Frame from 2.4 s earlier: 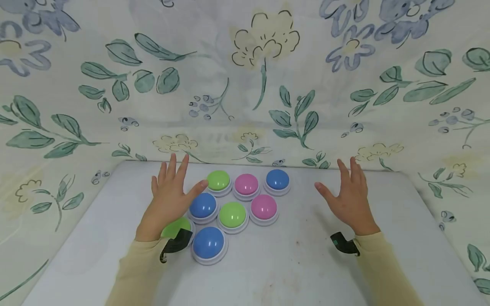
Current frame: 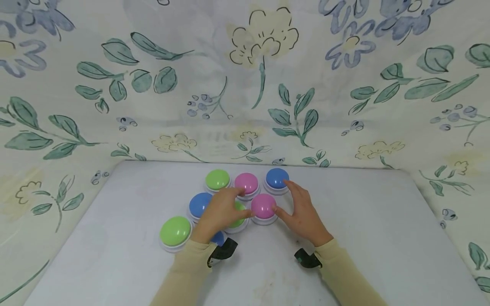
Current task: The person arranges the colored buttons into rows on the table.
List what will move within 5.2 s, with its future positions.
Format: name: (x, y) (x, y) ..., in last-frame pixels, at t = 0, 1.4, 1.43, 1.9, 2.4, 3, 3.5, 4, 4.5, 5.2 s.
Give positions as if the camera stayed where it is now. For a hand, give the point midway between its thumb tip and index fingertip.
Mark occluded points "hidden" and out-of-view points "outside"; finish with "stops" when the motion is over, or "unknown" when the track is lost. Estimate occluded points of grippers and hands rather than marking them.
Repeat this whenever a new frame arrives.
pink round button: (263, 208) (264, 208) (264, 208) (264, 207) (265, 206) (269, 205) (275, 204) (283, 204) (296, 204) (314, 203)
left hand: (238, 202) (246, 207) (246, 207) (246, 206) (246, 205) (250, 204) (256, 203) (265, 203) (277, 202) (294, 202)
right hand: (265, 193) (256, 207) (256, 207) (256, 207) (258, 206) (261, 205) (266, 204) (274, 204) (289, 204) (305, 204)

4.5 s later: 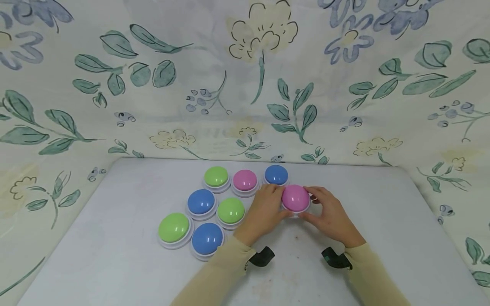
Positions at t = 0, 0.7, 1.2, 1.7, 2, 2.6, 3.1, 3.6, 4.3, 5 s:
pink round button: (296, 200) (313, 199) (325, 200) (335, 200) (340, 200) stops
left hand: (276, 198) (293, 199) (305, 199) (315, 199) (320, 199) (324, 201) (322, 202) (322, 201) (313, 193) (279, 180)
right hand: (288, 201) (304, 200) (316, 202) (327, 202) (332, 202) (335, 204) (334, 204) (334, 205) (336, 197) (307, 191)

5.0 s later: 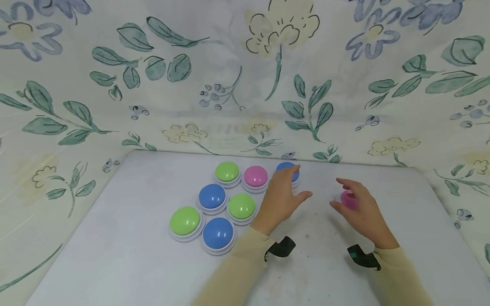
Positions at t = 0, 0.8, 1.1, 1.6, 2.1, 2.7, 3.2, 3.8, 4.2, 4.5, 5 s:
green round button: (242, 208) (242, 208) (242, 208) (242, 208) (242, 208) (244, 207) (243, 207) (247, 207) (250, 206) (254, 203) (260, 200)
left hand: (291, 178) (245, 176) (232, 177) (227, 186) (229, 195) (230, 203) (229, 210) (232, 206) (237, 205) (241, 203) (246, 200)
right hand: (320, 190) (283, 191) (273, 192) (255, 195) (241, 201) (238, 205) (237, 206) (240, 204) (245, 204) (249, 202) (253, 199)

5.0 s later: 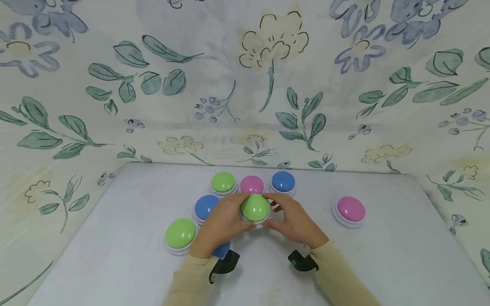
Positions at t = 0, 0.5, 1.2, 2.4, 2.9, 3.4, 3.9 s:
green round button: (256, 209) (263, 209) (281, 213) (304, 210) (312, 209) (317, 208) (319, 208)
left hand: (242, 209) (249, 208) (267, 212) (288, 208) (296, 208) (302, 207) (304, 206)
right hand: (249, 208) (258, 208) (274, 212) (297, 209) (304, 209) (308, 209) (312, 208)

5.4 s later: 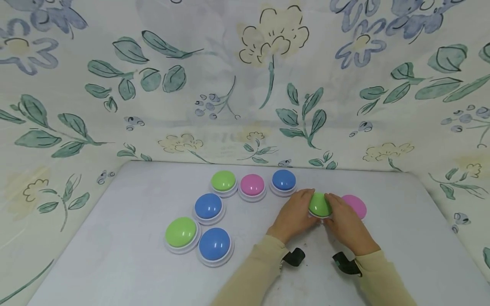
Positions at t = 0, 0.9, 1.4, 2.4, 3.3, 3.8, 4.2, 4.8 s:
left hand: (303, 202) (276, 194) (252, 193) (206, 185) (194, 195) (196, 204) stops
right hand: (312, 206) (293, 206) (277, 207) (239, 205) (214, 206) (210, 208) (207, 207) (207, 204)

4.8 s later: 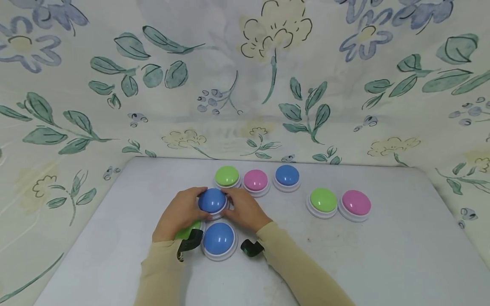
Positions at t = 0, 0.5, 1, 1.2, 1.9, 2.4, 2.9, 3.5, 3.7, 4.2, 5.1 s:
blue round button: (213, 202) (213, 200) (220, 197) (224, 196) (239, 195) (249, 196) (262, 196) (276, 196) (279, 197) (286, 199) (291, 200)
left hand: (198, 202) (198, 200) (205, 197) (208, 196) (223, 196) (234, 196) (246, 196) (260, 196) (263, 197) (272, 199) (276, 199)
right hand: (210, 200) (211, 198) (218, 196) (221, 196) (234, 196) (244, 197) (256, 196) (270, 196) (273, 196) (280, 198) (283, 198)

